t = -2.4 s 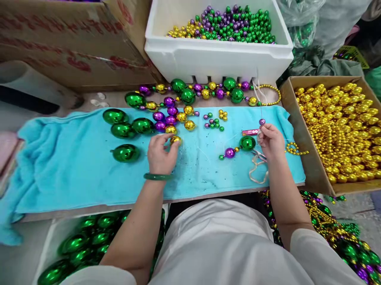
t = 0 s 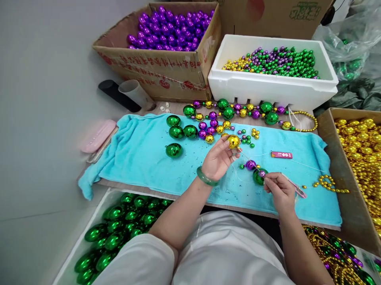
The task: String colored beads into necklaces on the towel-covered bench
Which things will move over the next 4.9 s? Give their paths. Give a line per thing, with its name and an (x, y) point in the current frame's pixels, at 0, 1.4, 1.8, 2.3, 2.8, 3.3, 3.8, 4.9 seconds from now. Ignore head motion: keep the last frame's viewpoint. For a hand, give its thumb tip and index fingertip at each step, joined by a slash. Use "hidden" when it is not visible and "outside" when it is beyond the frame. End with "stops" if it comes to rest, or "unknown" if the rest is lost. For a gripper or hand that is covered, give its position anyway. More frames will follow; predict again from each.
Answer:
long beading needle: (250, 161) (259, 158) (250, 155) (250, 156) (266, 144) (258, 137) (228, 148) (230, 151)
small purple bead: (263, 174) (272, 173) (267, 172) (264, 169) (275, 161) (270, 155) (247, 165) (247, 166)
medium gold bead: (234, 142) (267, 163) (260, 162) (256, 161) (268, 150) (260, 144) (232, 155) (233, 156)
small green bead: hidden (240, 135) (230, 133) (241, 147) (264, 141) (256, 135) (229, 148) (229, 149)
medium purple bead: (202, 135) (202, 135) (202, 135) (202, 135) (203, 132) (203, 130) (202, 125) (205, 131)
left hand: (230, 142)/(232, 139) (239, 136)/(242, 130) (228, 135)/(231, 124) (236, 143)/(240, 133) (205, 137)/(208, 131) (206, 134)/(206, 125) (203, 126)/(205, 119) (205, 132)/(205, 120)
right hand: (266, 179)/(265, 181) (277, 179)/(275, 179) (272, 177)/(270, 179) (268, 175)/(268, 177) (275, 166)/(276, 168) (270, 162)/(271, 163) (248, 169)/(250, 173) (249, 170)/(249, 173)

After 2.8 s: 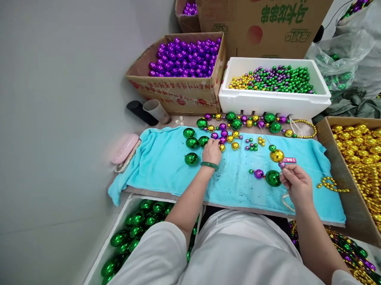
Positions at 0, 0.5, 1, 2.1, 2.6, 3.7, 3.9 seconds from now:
long beading needle: (274, 150) (267, 145) (242, 155) (244, 157) (243, 157) (230, 130) (230, 126)
partly strung bead necklace: (270, 177) (270, 177) (270, 177) (270, 177) (270, 177) (242, 170) (242, 173)
small purple bead: (282, 165) (277, 160) (258, 169) (258, 170) (256, 169) hidden hidden
medium gold bead: (277, 156) (271, 152) (251, 162) (250, 163) (249, 163) hidden hidden
small green bead: (272, 148) (265, 144) (242, 155) (242, 156) (242, 157) hidden hidden
medium purple bead: (217, 142) (218, 140) (221, 137) (226, 143) (226, 144) (234, 154) (235, 156)
left hand: (218, 146)/(220, 141) (219, 143)/(219, 135) (221, 138)/(222, 132) (225, 143)/(224, 133) (228, 148)/(220, 131) (235, 129)/(237, 132) (233, 127)/(237, 128)
right hand: (283, 169)/(283, 171) (279, 166)/(279, 166) (261, 173)/(262, 175) (261, 173)/(261, 176) (258, 173)/(259, 175) (252, 159)/(249, 154) (241, 155)/(239, 150)

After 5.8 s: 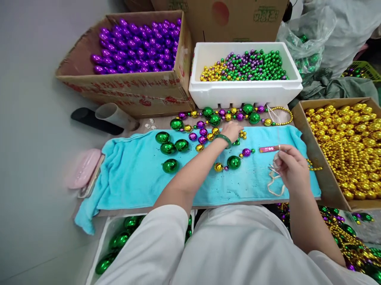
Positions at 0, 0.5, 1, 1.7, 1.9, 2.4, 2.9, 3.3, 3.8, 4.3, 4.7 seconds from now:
long beading needle: (279, 139) (250, 152) (235, 153) (231, 153) (231, 153) (231, 153) (235, 144) (231, 142) (216, 166) (220, 167) (223, 166)
small gold bead: hidden (229, 126) (214, 131) (211, 133) (211, 133) (210, 133) (245, 160) (243, 159) (233, 174) (233, 175) (233, 172)
large green bead: (170, 166) (170, 166) (170, 166) (170, 166) (170, 166) (170, 166) (170, 166) (172, 170) (178, 153) (187, 155) (202, 156)
left hand: (238, 131)/(242, 131) (229, 126)/(232, 124) (212, 132)/(216, 128) (210, 136)/(208, 131) (209, 136)/(206, 130) (209, 137)/(206, 131) (191, 147)/(191, 143) (181, 173)/(173, 161) (167, 146)/(182, 144) (174, 145)/(193, 146) (192, 151)/(201, 147)
right hand: (279, 153)/(276, 149) (264, 165)/(259, 162) (251, 169)/(247, 167) (248, 169)/(244, 169) (248, 169)/(244, 169) (248, 169)/(244, 169) (247, 166)/(246, 166) (246, 165)/(244, 166) (238, 179)/(237, 180) (238, 178)/(237, 180) (237, 175)/(236, 177)

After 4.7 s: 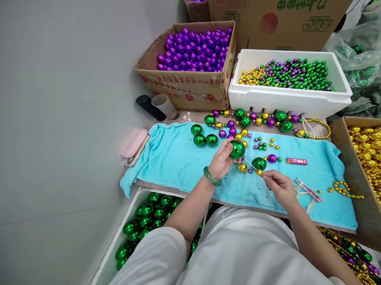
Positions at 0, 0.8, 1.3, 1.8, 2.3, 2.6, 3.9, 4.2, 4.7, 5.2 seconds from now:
long beading needle: (251, 165) (258, 162) (258, 163) (258, 163) (258, 162) (260, 158) (290, 140) (282, 145) (272, 153) (270, 152)
large green bead: (236, 150) (250, 150) (249, 150) (248, 150) (258, 164) (265, 167) (278, 169) stops
left hand: (231, 144)/(236, 142) (251, 158)/(252, 139) (249, 156)/(250, 139) (248, 154)/(249, 138) (255, 156)/(261, 154) (261, 157)/(265, 158) (260, 148)/(264, 147) (259, 144)/(262, 143) (252, 133)/(256, 129) (250, 132)/(256, 131)
right hand: (264, 177)/(262, 179) (268, 174)/(267, 175) (267, 175)/(266, 176) (267, 175)/(266, 176) (268, 175)/(268, 177) (275, 172)/(272, 170) (294, 165)/(291, 162) (292, 168)/(289, 166) (287, 171)/(282, 171) (285, 171)/(281, 171)

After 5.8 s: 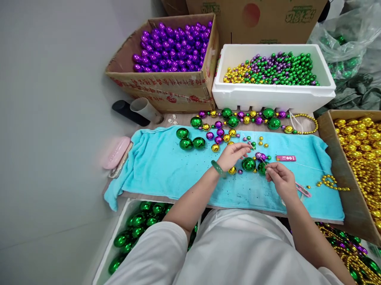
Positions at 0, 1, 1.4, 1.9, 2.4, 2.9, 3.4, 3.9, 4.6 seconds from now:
long beading needle: (257, 155) (251, 158) (250, 159) (250, 160) (256, 159) (259, 155) (270, 151) (261, 153) (265, 146)
small purple bead: (263, 162) (261, 169) (261, 169) (261, 168) (265, 168) (268, 164) (278, 164) (272, 164) (273, 162)
medium gold bead: (215, 148) (226, 147) (225, 147) (233, 151) (243, 150) (262, 157) (273, 155) (264, 156) (270, 155)
small green bead: hidden hidden hidden hidden hidden hidden (254, 131) (246, 133) (265, 147)
left hand: (248, 147)/(250, 146) (224, 148)/(228, 141) (225, 151)/(226, 142) (236, 159)/(234, 145) (246, 156)/(244, 143) (251, 144)/(254, 142) (255, 131)/(256, 131) (245, 131)/(247, 131) (230, 142)/(230, 138)
right hand: (268, 168)/(266, 169) (266, 173)/(264, 175) (267, 174)/(265, 175) (265, 172)/(264, 173) (269, 172)/(268, 174) (270, 168)/(269, 169) (282, 169)/(280, 170) (276, 169)/(274, 170) (273, 166)/(273, 165)

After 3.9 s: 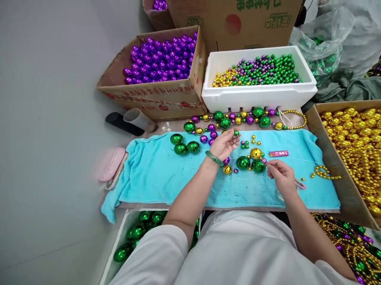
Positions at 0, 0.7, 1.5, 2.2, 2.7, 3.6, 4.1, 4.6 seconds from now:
long beading needle: (253, 150) (256, 144) (243, 152) (241, 155) (240, 155) (244, 157) (245, 156) (247, 142)
small purple bead: (264, 161) (265, 159) (259, 165) (257, 164) (258, 165) (257, 165) hidden hidden
medium gold bead: (255, 154) (261, 152) (251, 159) (248, 159) (249, 159) (250, 161) (251, 173) (242, 183)
small green bead: (236, 133) (256, 145) (244, 154) (240, 153) (241, 155) (244, 157) hidden hidden
medium purple bead: (211, 142) (213, 142) (215, 142) (218, 144) (215, 144) (233, 153) (247, 165) (249, 176)
left hand: (235, 131)/(237, 131) (222, 143)/(222, 139) (212, 139)/(217, 137) (219, 145)/(218, 136) (221, 149)/(216, 138) (236, 159)/(237, 145) (243, 149)/(250, 151) (252, 131)/(256, 136)
right hand: (268, 165)/(266, 166) (265, 162)/(265, 162) (261, 168)/(262, 170) (259, 168)/(260, 170) (261, 168)/(262, 170) (258, 167)/(259, 167) (261, 173)/(258, 166) (251, 168)/(251, 170)

